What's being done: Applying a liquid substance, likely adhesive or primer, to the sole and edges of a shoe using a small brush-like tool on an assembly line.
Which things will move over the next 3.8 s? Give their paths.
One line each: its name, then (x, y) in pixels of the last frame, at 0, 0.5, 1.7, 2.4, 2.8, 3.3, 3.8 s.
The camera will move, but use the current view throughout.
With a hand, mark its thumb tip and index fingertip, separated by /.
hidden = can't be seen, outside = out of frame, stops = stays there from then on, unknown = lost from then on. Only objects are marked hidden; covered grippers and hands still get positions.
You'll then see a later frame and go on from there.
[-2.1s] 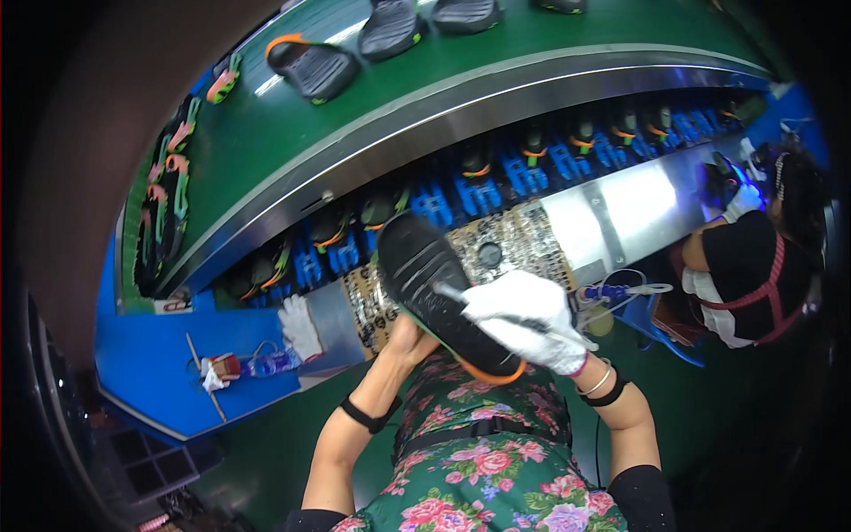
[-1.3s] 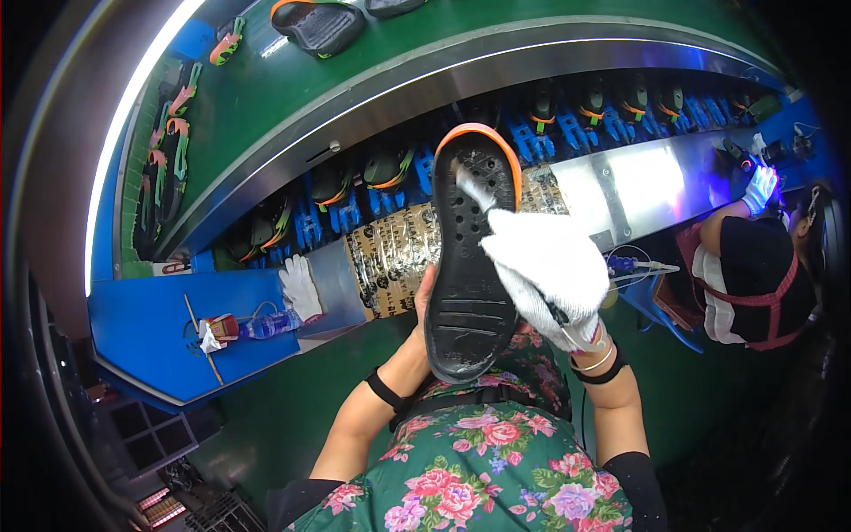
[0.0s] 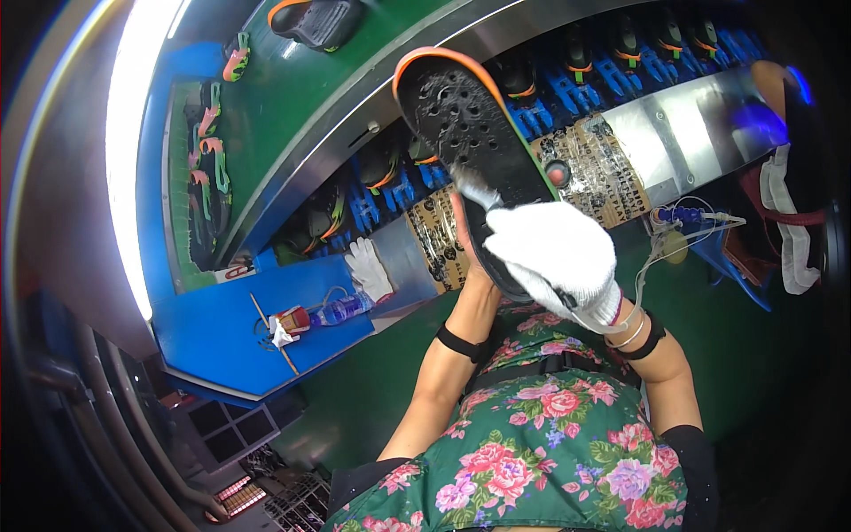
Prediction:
tube-fed glue brush: (496, 205) (517, 216) (495, 298) (502, 289) (510, 236) (524, 237) (543, 246)
black clog with orange strap: (481, 168) (463, 164) (483, 172) (493, 177) (458, 212) (276, 131) hidden
left hand: (444, 190)/(524, 151) (418, 182)/(498, 122) (409, 185)/(510, 155) (429, 184)/(483, 168) (400, 242)/(472, 206) (242, 171)/(277, 124) (327, 50)/(296, 45)
right hand: (519, 259)/(502, 244) (540, 258)/(527, 241) (529, 324)/(507, 320) (527, 294)/(516, 285) (540, 238)/(530, 228) (534, 243)/(527, 228) (549, 248)/(544, 236)

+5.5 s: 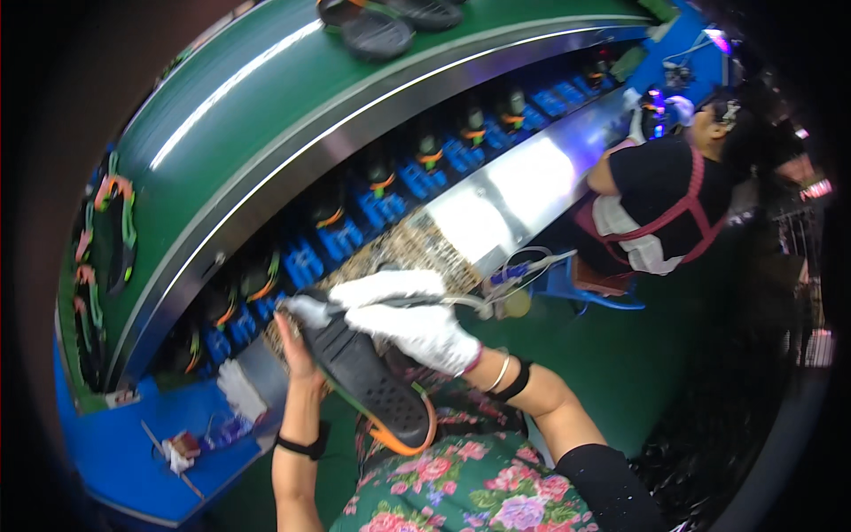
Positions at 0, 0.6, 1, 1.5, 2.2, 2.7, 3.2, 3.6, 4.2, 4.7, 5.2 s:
tube-fed glue brush: (340, 309) (330, 302) (305, 322) (311, 299) (322, 320) (329, 364) (339, 353) (340, 363) (345, 368) (349, 365) (340, 365)
black clog with orange strap: (359, 370) (343, 340) (349, 327) (334, 324) (323, 318) (307, 311) (291, 300) (276, 296) (270, 291) (268, 287) (284, 287)
left hand: (272, 316)/(304, 292) (287, 345)/(342, 306) (300, 341)/(361, 302) (294, 339)/(360, 300) (285, 337)/(358, 309) (269, 332)/(349, 311) (243, 332)/(324, 294) (229, 334)/(311, 287) (223, 319)/(304, 283) (218, 317)/(303, 277) (227, 318)/(312, 273)
right hand: (356, 322)/(346, 298) (352, 318)/(340, 298) (351, 341)/(321, 327) (342, 347)/(316, 329) (349, 361)/(326, 344) (358, 380)/(336, 371) (360, 385)/(341, 377) (366, 390)/(345, 383) (371, 388)/(357, 382) (372, 391)/(353, 382) (360, 397)/(342, 391)

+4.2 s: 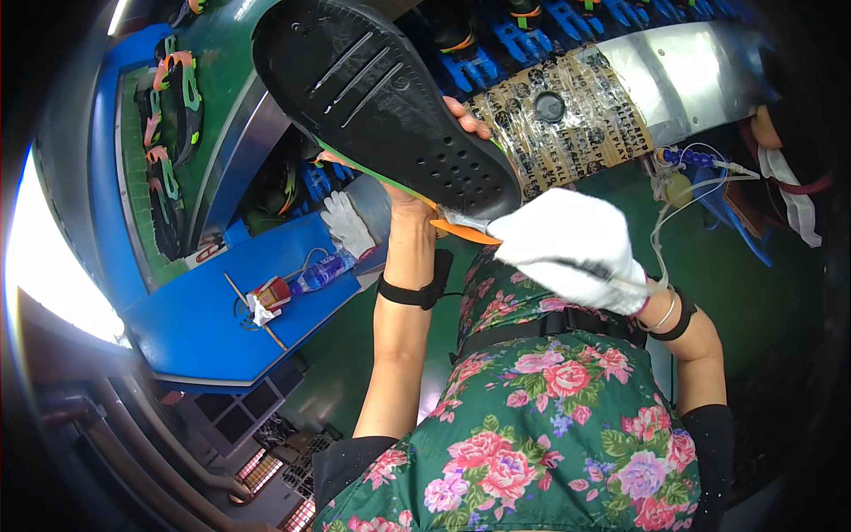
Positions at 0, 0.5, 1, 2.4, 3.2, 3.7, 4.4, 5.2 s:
tube-fed glue brush: (493, 227) (500, 224) (489, 224) (507, 281) (518, 235) (554, 147) (541, 118) (513, 97)
black clog with orange strap: (392, 113) (391, 108) (414, 109) (439, 133) (512, 139) (487, 137) (499, 135) (511, 153)
left hand: (322, 154)/(445, 104) (315, 152)/(444, 95) (328, 152)/(457, 92) (361, 136)/(478, 109) (429, 98)/(519, 114) (479, 147)/(517, 139) (431, 158)/(517, 125) (457, 174)/(530, 145)
right hand: (522, 260)/(509, 252) (522, 265)/(504, 252) (506, 271)/(487, 263) (538, 282)/(522, 272) (544, 273)/(527, 271) (560, 186)/(543, 163) (575, 189)/(547, 157) (541, 185)/(504, 155)

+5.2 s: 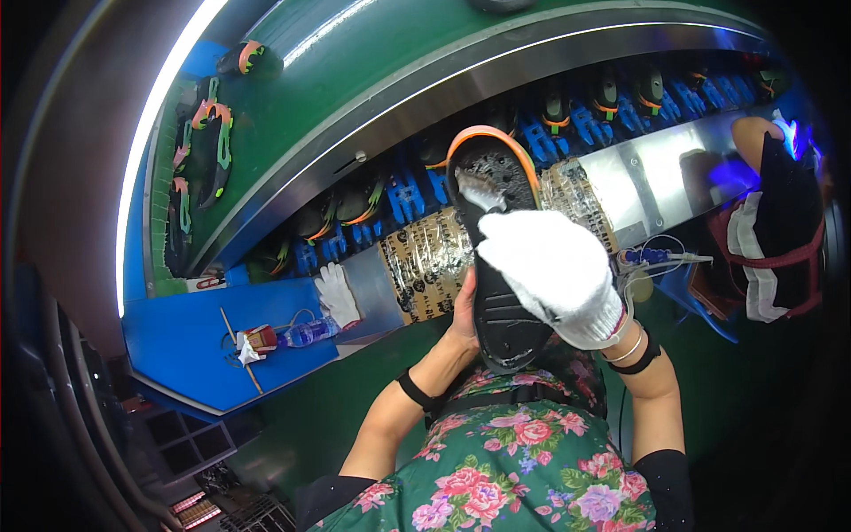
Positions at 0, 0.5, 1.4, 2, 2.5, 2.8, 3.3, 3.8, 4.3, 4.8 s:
tube-fed glue brush: (505, 211) (487, 251) (471, 292) (484, 302) (487, 316) (485, 345) (490, 311) (498, 291) (531, 249) (512, 278)
black clog with orange strap: (496, 253) (473, 238) (439, 212) (441, 204) (459, 212) (473, 218) (506, 216) (486, 228) (357, 241) hidden
left hand: (451, 265)/(512, 247) (435, 250)/(500, 235) (413, 221)/(485, 193) (391, 222)/(473, 181) (397, 218)/(489, 193) (403, 213)/(492, 200) (437, 221)/(473, 221) (439, 232)/(494, 224) (304, 291)/(388, 227) (247, 173)/(279, 135)
right hand: (516, 276)/(493, 252) (511, 288)/(497, 273) (492, 315)/(479, 303) (499, 331)/(489, 324) (508, 340)/(502, 333) (513, 362)/(498, 355) (510, 348)/(496, 343) (517, 292)/(508, 282) (543, 270)/(543, 257) (520, 280)/(515, 266)

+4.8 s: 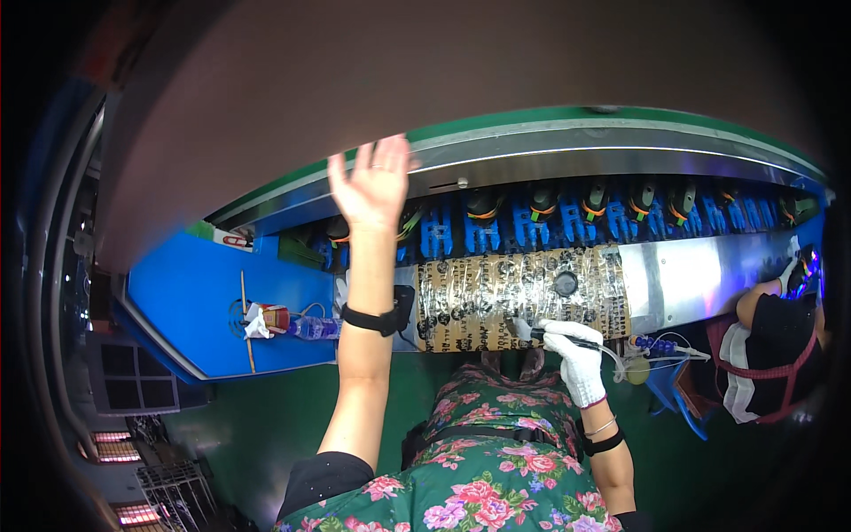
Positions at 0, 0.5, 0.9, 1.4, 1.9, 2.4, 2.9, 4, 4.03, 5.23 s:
tube-fed glue brush: (543, 334) (585, 331) (637, 319) (593, 316) (612, 270) (604, 258) (572, 289) (552, 333) (560, 326) (567, 334)
black clog with orange strap: (592, 86) (594, 84) (488, 294) (560, 360) (572, 320) (569, 305) (566, 282) (566, 270) (569, 268) (558, 241)
left hand: (332, 153)/(371, 129) (559, 106)/(554, 93) (391, 190)/(412, 184) (500, 321)/(575, 336) (496, 305)/(567, 292) (511, 299)/(559, 280) (516, 288)/(568, 288) (492, 259)/(573, 287) (506, 262)/(573, 285) (467, 226)/(558, 240)
right hand: (549, 338)/(548, 324) (587, 336)/(590, 324) (643, 333)/(648, 316) (606, 329)/(604, 305) (614, 310)/(617, 289) (590, 322)/(586, 292) (572, 331)/(567, 307) (561, 359)/(557, 343) (568, 353)/(565, 339) (572, 360)/(573, 352)

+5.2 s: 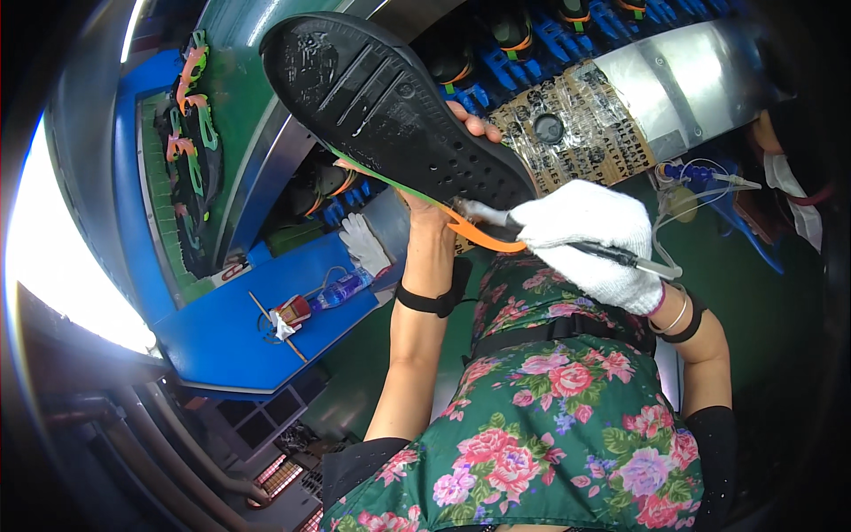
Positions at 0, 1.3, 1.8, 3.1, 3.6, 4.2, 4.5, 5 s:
tube-fed glue brush: (513, 221) (519, 218) (531, 227) (532, 200) (542, 165) (434, 205) (435, 143) (444, 178)
black clog with orange strap: (399, 126) (405, 116) (429, 122) (521, 169) (508, 162) (463, 194) (492, 191) (482, 172)
left hand: (341, 158)/(446, 107) (344, 156)/(458, 96) (377, 131)/(481, 111) (492, 156)/(538, 162) (484, 177)/(505, 162) (419, 218)/(468, 186) (440, 209)/(499, 167) (449, 200)/(493, 164)
right hand: (539, 252)/(527, 245) (544, 252)/(538, 246) (546, 263)/(540, 257) (559, 204)/(546, 199) (566, 178)/(541, 146) (480, 232)/(448, 226) (496, 211)/(436, 196) (493, 235)/(448, 222)

